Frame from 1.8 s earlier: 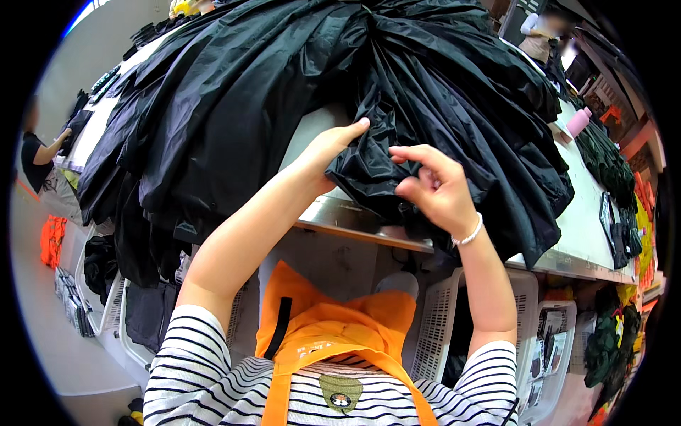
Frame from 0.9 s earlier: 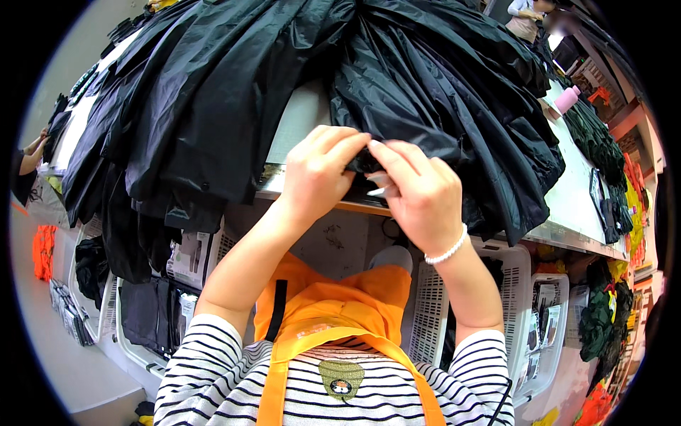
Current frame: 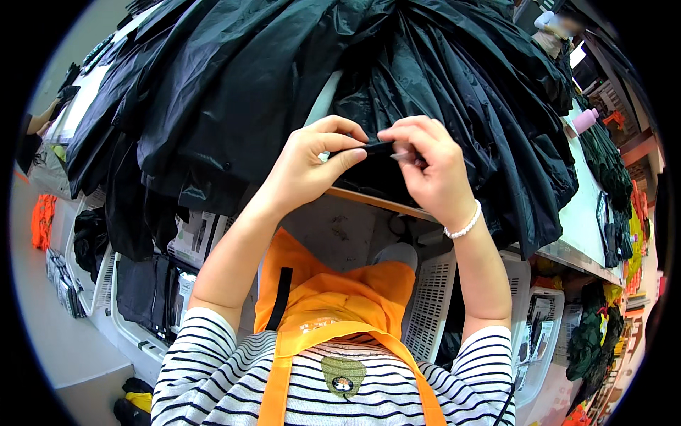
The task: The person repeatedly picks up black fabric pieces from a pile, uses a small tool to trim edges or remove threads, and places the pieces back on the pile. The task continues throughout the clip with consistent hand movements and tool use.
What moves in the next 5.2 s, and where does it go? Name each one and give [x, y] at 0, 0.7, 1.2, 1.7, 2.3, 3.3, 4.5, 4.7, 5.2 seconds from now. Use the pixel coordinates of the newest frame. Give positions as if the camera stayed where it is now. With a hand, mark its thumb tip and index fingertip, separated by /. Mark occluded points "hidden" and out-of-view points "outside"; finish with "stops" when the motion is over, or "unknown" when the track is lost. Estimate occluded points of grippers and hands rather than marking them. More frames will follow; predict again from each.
small thread snips: [408, 155] [430, 150] [400, 163] [401, 154] [399, 154] [474, 128] [431, 112] [456, 116] [451, 114]
black nylon garment piece: [379, 138] [382, 135] [377, 131] [378, 133] [383, 134] [412, 143] [470, 117] [489, 117] [489, 124]
black nylon garment piece: hidden hidden hidden hidden hidden [287, 117] [279, 57] [264, 47] [261, 54]
left hand: [358, 153]/[362, 144] [367, 148]/[372, 151] [366, 128]/[374, 136] [366, 131]/[376, 138] [368, 134]/[374, 140] [360, 145]/[365, 150] [294, 88]/[308, 51] [250, 75]/[266, 34] outside/[224, 19]
right hand: [404, 155]/[392, 139] [396, 145]/[402, 129] [393, 171]/[404, 154] [393, 161]/[404, 148] [391, 163]/[401, 149] [444, 119]/[440, 126] [433, 113]/[423, 96] [453, 119]/[443, 102] [456, 113]/[445, 102]

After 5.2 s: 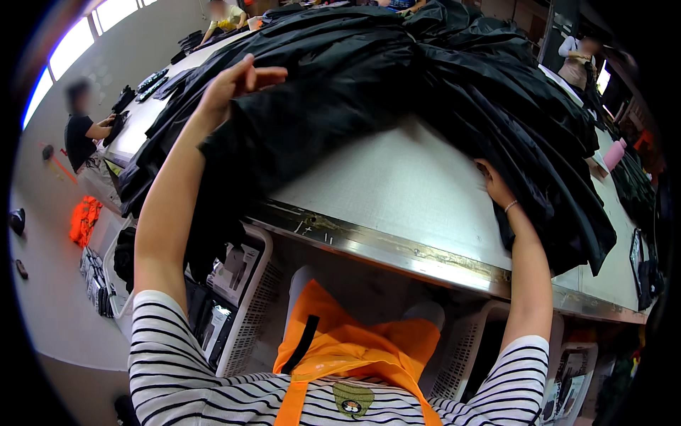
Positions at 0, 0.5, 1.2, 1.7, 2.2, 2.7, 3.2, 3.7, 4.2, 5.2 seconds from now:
small thread snips: [482, 174] [476, 185] [489, 227] [443, 243] [488, 230] [433, 265] [439, 266] [383, 318] [404, 280] [400, 287]
black nylon garment piece: [293, 128] [396, 220] [425, 187] [388, 189] [411, 198] [402, 205] [397, 219] [393, 230] [394, 229] [395, 235]
left hand: [258, 63]/[261, 91] [333, 204]/[347, 163] [299, 196]/[308, 180] [398, 236]/[405, 217] [400, 225]/[406, 215] [376, 234]/[386, 223] [361, 261]/[360, 258] [374, 288]/[383, 299] stops
right hand: [487, 172]/[476, 161] [479, 183]/[466, 170] [466, 222]/[465, 236] [425, 242]/[428, 261] [465, 227]/[462, 229] [408, 258]/[420, 245] [411, 271]/[415, 271] [377, 313]/[376, 302] [398, 289]/[407, 275] [399, 293]/[405, 284]

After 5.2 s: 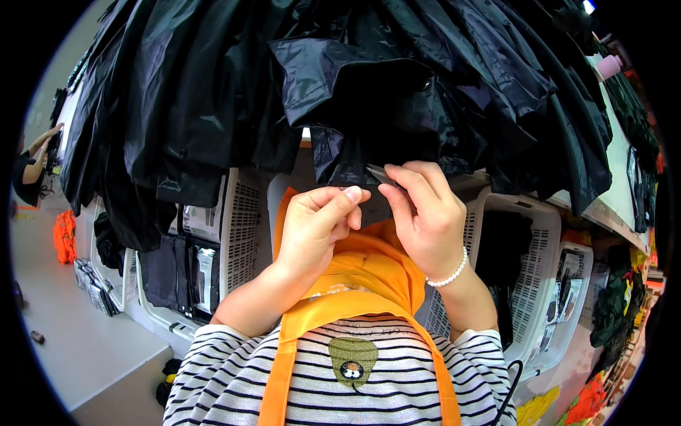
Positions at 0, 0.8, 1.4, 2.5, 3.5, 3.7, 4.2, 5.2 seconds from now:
small thread snips: [387, 179] [374, 178] [383, 176] [397, 150] [381, 173] [383, 153] [435, 68] [403, 74]
black nylon garment piece: [367, 112] [363, 103] [362, 102] [360, 100] [357, 96] [357, 96] [361, 66] [382, 57]
left hand: [354, 191]/[366, 198] [353, 193]/[369, 199] [361, 192]/[382, 200] [377, 245]/[383, 250] [326, 242]/[321, 244] [328, 244]/[321, 249] [356, 89]/[353, 80] [375, 34]/[376, 25]
right hand: [387, 187]/[394, 173] [374, 188]/[380, 166] [379, 183]/[389, 163] [393, 162]/[400, 141] [388, 166]/[379, 152] [393, 152]/[383, 143] [409, 61]/[413, 57] [404, 85]/[408, 71]

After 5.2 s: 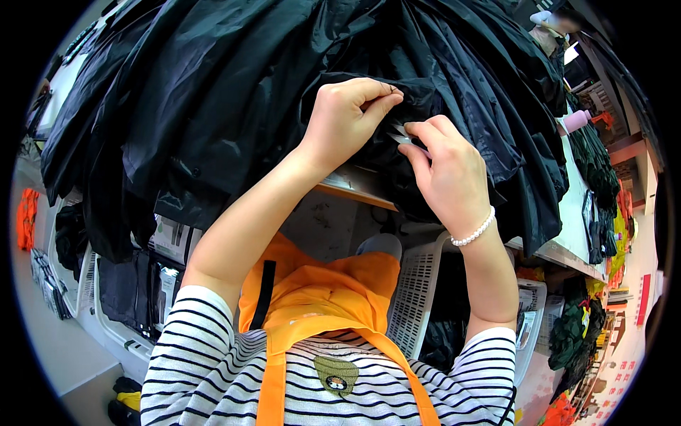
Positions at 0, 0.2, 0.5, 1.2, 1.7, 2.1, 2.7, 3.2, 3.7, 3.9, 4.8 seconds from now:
small thread snips: [409, 138] [404, 141] [416, 148] [394, 128] [399, 133] [435, 171] [376, 236] [367, 251] [427, 170] [410, 202] [376, 143]
black nylon garment piece: [388, 117] [388, 117] [389, 118] [387, 112] [385, 111] [375, 129] [365, 139] [342, 158] [351, 149] [359, 147] [330, 144]
left hand: [392, 98]/[394, 90] [390, 93]/[392, 88] [389, 74]/[396, 74] [401, 61]/[409, 61] [393, 58]/[402, 60] [349, 288]/[337, 282] [351, 197]/[335, 171] [312, 193]/[319, 200] [342, 204]/[346, 188] [350, 202]/[350, 185] [368, 211]/[351, 214]
right hand: [408, 147]/[413, 136] [405, 148]/[409, 138] [414, 155]/[418, 144] [395, 133]/[397, 127] [397, 139]/[401, 125] [416, 177]/[421, 157] [379, 230]/[375, 220] [377, 238]/[372, 228] [392, 179]/[386, 161] [375, 202]/[380, 191] [375, 133]/[371, 107]

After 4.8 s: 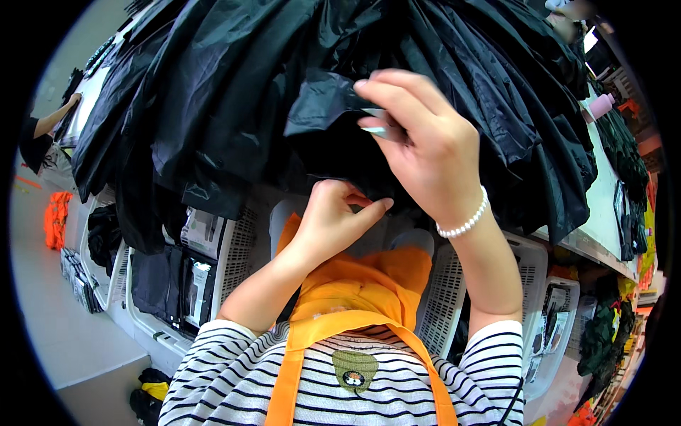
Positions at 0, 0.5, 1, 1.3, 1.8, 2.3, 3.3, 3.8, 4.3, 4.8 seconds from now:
small thread snips: [381, 125] [469, 52] [483, 58] [396, 83] [465, 101] [467, 103] [459, 209] [341, 176] [448, 98] [481, 82]
black nylon garment piece: [346, 133] [377, 127] [415, 143] [435, 130] [482, 95] [495, 114] hidden hidden hidden hidden
black nylon garment piece: hidden hidden [291, 113] [291, 113] [262, 40] [294, 88] [374, 161] [364, 134] [363, 155] [399, 151]
left hand: [385, 196]/[371, 201] [300, 135]/[321, 113] [354, 156]/[373, 153] [456, 187]/[460, 175] [265, 89]/[263, 49] [290, 167]/[278, 106] [284, 144]/[293, 96] [301, 175]/[304, 140] [314, 140]/[321, 138] [336, 169]/[347, 120]
right hand: [381, 116]/[371, 90] [436, 55]/[431, 65] [459, 48]/[445, 59] [408, 85]/[399, 79] [474, 94]/[460, 83] [470, 98]/[463, 92] [451, 216]/[435, 175] [349, 201]/[345, 168] [422, 101]/[417, 89] [461, 88]/[454, 73]

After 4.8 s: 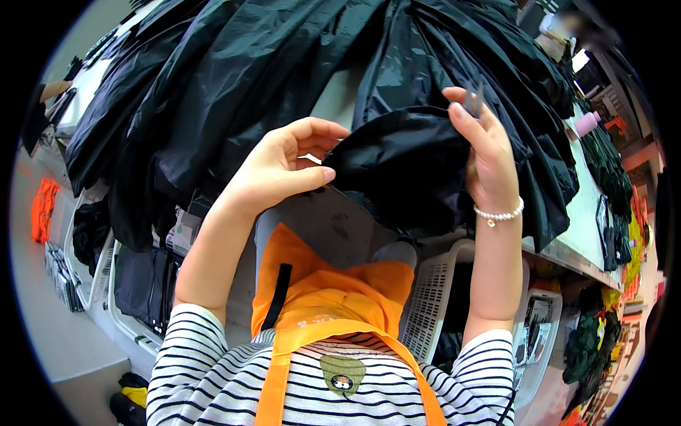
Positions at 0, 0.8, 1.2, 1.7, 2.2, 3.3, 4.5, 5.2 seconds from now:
small thread snips: [472, 102] [444, 176] [457, 163] [463, 184] [470, 202] [491, 241] [386, 115] [509, 191]
black nylon garment piece: [402, 160] [415, 151] [400, 163] [397, 149] [410, 162] [425, 168] [418, 96] [418, 96]
black nylon garment piece: hidden hidden hidden hidden hidden [247, 142] [263, 107] [391, 148]
left hand: [335, 177]/[347, 132] [408, 142]/[407, 128] [415, 145]/[410, 153] [399, 94]/[403, 112] [434, 124]/[429, 117] [395, 234]/[395, 228] [255, 122]/[258, 133] [356, 209]/[318, 122]
right hand: [454, 108]/[448, 93] [401, 179]/[429, 167] [422, 173]/[429, 164] [437, 174]/[439, 165] [441, 198]/[445, 191] [480, 234]/[484, 215] [350, 128]/[352, 100] [480, 176]/[490, 140]

